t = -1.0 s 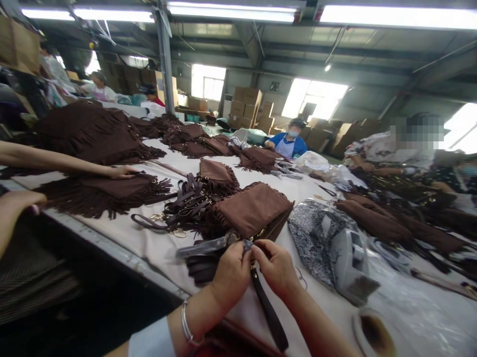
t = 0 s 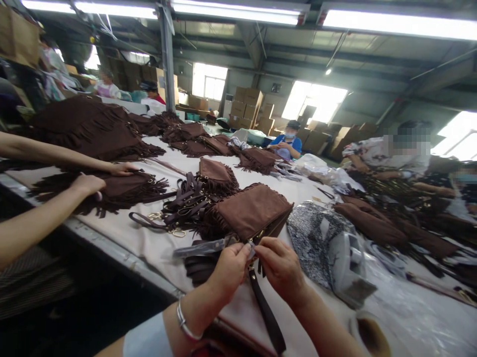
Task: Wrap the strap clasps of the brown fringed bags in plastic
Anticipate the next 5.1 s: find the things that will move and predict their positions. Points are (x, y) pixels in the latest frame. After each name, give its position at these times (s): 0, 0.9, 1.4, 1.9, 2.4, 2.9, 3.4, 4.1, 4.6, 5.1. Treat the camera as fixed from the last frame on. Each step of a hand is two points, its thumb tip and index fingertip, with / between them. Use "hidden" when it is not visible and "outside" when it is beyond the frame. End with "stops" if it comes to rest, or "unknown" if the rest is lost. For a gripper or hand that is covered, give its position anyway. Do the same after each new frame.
small clear plastic sleeve: (250, 251) (249, 245) (250, 244) (251, 243) (248, 247) (246, 249) (249, 253) (252, 261) (254, 261) (266, 283)
piece of clear tape: hidden hidden (366, 265) (364, 282) (267, 267) (247, 246) (250, 251) (252, 258) hidden hidden
right hand: (263, 255)/(252, 250) (347, 254)/(347, 254) (368, 265)/(367, 270) (371, 293)/(370, 300) (272, 267)/(274, 281) (249, 246)/(251, 258) (256, 254)/(249, 260) (258, 259)/(259, 264) (253, 253)/(254, 267) (256, 259)/(253, 264)

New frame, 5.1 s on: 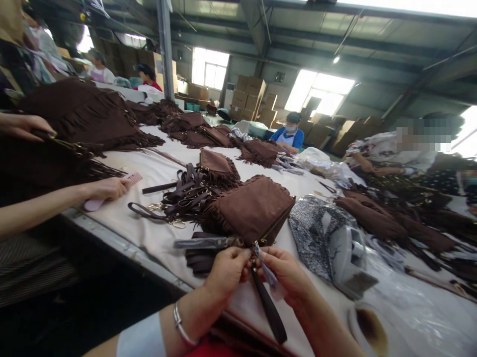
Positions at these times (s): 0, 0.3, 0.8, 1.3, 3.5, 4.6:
brown fringed bag with plastic-wrapped strap: (255, 206) (256, 205) (265, 208) (271, 209) hidden hidden
brown fringed bag: hidden hidden hidden hidden (278, 202) (258, 198)
small clear plastic sleeve: (268, 275) (256, 256) (262, 252) (265, 260) hidden hidden
left hand: (255, 248)/(251, 259) (254, 248)/(256, 256) (277, 276)/(277, 265) (273, 248)/(262, 256) (264, 216)/(259, 220) (247, 228)/(254, 216)
right hand: (258, 251)/(255, 256) (258, 251)/(255, 256) (263, 253)/(258, 250) (266, 275)/(266, 248) (273, 270)/(265, 276) (272, 216)/(273, 219)

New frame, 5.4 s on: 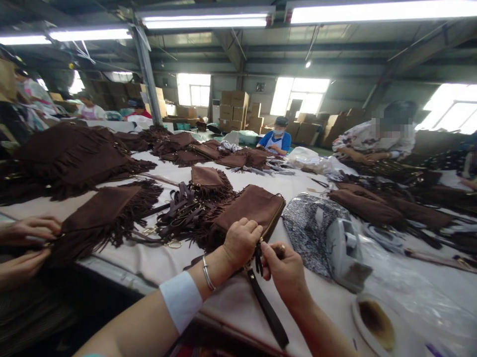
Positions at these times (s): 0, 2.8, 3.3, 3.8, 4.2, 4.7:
brown fringed bag: (250, 211) (262, 212) (260, 212) (258, 213) (258, 213) (249, 214)
small clear plastic sleeve: hidden hidden (408, 293) (447, 320) (340, 293) (270, 268)
left hand: (262, 237)/(262, 231) (286, 268)/(276, 268) unknown
right hand: (264, 243)/(267, 256) (402, 279)/(401, 279) (383, 273)/(385, 270) (456, 317)/(455, 330) (352, 294)/(353, 303) (302, 304)/(300, 307)

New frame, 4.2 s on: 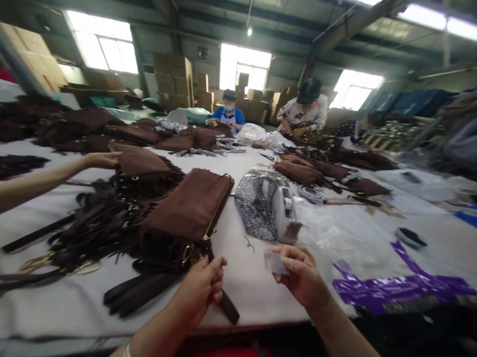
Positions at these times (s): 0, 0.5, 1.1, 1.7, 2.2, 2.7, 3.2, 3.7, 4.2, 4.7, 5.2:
brown fringed bag: (190, 205) (183, 209) (186, 210) (184, 209) (182, 212) (186, 210) (185, 210) (179, 210) (181, 209) stops
small clear plastic sleeve: (275, 263) (212, 262) (213, 258) (210, 261) (221, 276) (218, 272) (208, 268) (208, 258) (212, 251) (197, 258) (199, 259)
left hand: (224, 256)/(224, 264) (216, 262)/(213, 268) (221, 260)/(218, 267) (208, 257)/(212, 266) (216, 255)/(208, 272) (219, 257)/(214, 272) (208, 267)/(213, 272) (207, 255)/(211, 268) (209, 256)/(214, 260) (205, 256)/(211, 256) (201, 255)/(213, 264)
right hand: (284, 260)/(285, 267) (245, 285)/(245, 287) (295, 267)/(296, 265) (218, 255)/(220, 265) (226, 278)/(229, 288) (222, 276)/(221, 281) (208, 255)/(209, 263) (206, 242)/(209, 255) (203, 237)/(205, 238) (208, 238)/(207, 243) (209, 247)/(205, 248)

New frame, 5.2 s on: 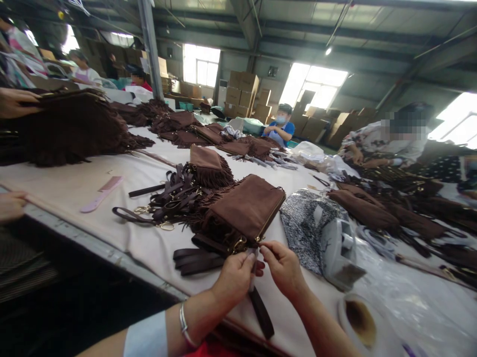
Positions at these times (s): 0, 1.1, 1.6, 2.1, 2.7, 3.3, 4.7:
left hand: (258, 252)/(262, 265) (270, 255)/(268, 260) (265, 250)/(268, 257) (266, 259)/(270, 265) (254, 253)/(256, 253) (252, 252)/(251, 256) (263, 250)/(264, 261)
right hand: (264, 248)/(258, 247) (262, 241)/(259, 248) (263, 242)/(259, 242) (260, 241)/(260, 237) (260, 241)/(259, 238) (259, 243)/(258, 240) (269, 260)/(268, 278)

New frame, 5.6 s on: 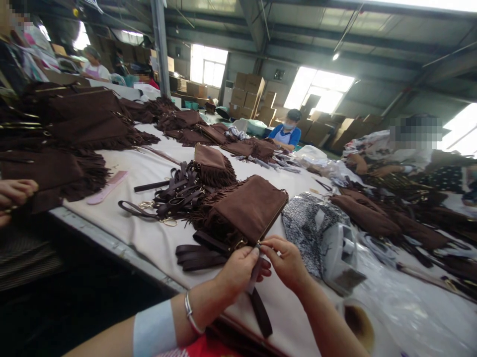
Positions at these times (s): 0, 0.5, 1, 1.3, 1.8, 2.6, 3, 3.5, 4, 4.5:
small clear plastic sleeve: (256, 264) (257, 252) (258, 253) (258, 253) (256, 264) (261, 243) (262, 242) (261, 242) (259, 246) (257, 249)
piece of clear tape: hidden hidden hidden hidden hidden hidden (357, 259) (353, 272) (282, 263) (259, 245)
right hand: (263, 245)/(259, 251) (277, 254)/(273, 258) (383, 261)/(378, 266) (305, 252)/(298, 250) (267, 245)/(265, 253) (373, 255)/(370, 260) (361, 257)/(358, 264) (358, 279)/(354, 285) (288, 264)/(290, 278) (261, 246)/(264, 256)

